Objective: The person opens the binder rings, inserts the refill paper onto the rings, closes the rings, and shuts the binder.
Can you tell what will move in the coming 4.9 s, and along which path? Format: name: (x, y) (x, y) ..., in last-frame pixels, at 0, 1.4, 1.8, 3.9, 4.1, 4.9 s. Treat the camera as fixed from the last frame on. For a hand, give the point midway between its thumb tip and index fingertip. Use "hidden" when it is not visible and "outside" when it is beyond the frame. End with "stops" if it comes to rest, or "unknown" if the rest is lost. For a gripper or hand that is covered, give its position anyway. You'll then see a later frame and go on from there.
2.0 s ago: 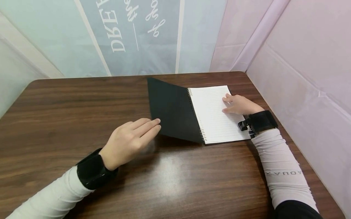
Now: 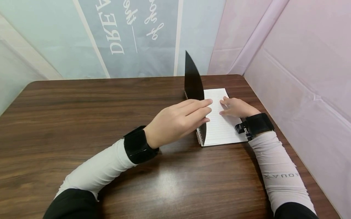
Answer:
black ring binder notebook: (208, 113) (209, 102) (209, 101) (217, 100) (217, 101) (216, 111)
left hand: (212, 114) (231, 107) (231, 110) (246, 115) (246, 116) (248, 129)

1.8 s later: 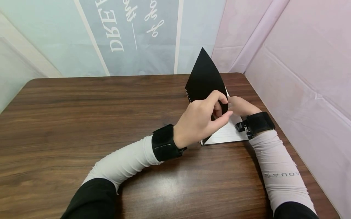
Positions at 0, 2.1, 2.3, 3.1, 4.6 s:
black ring binder notebook: (210, 99) (217, 99) (217, 99) (216, 110) hidden
left hand: (231, 109) (246, 114) (246, 115) (248, 128) unknown

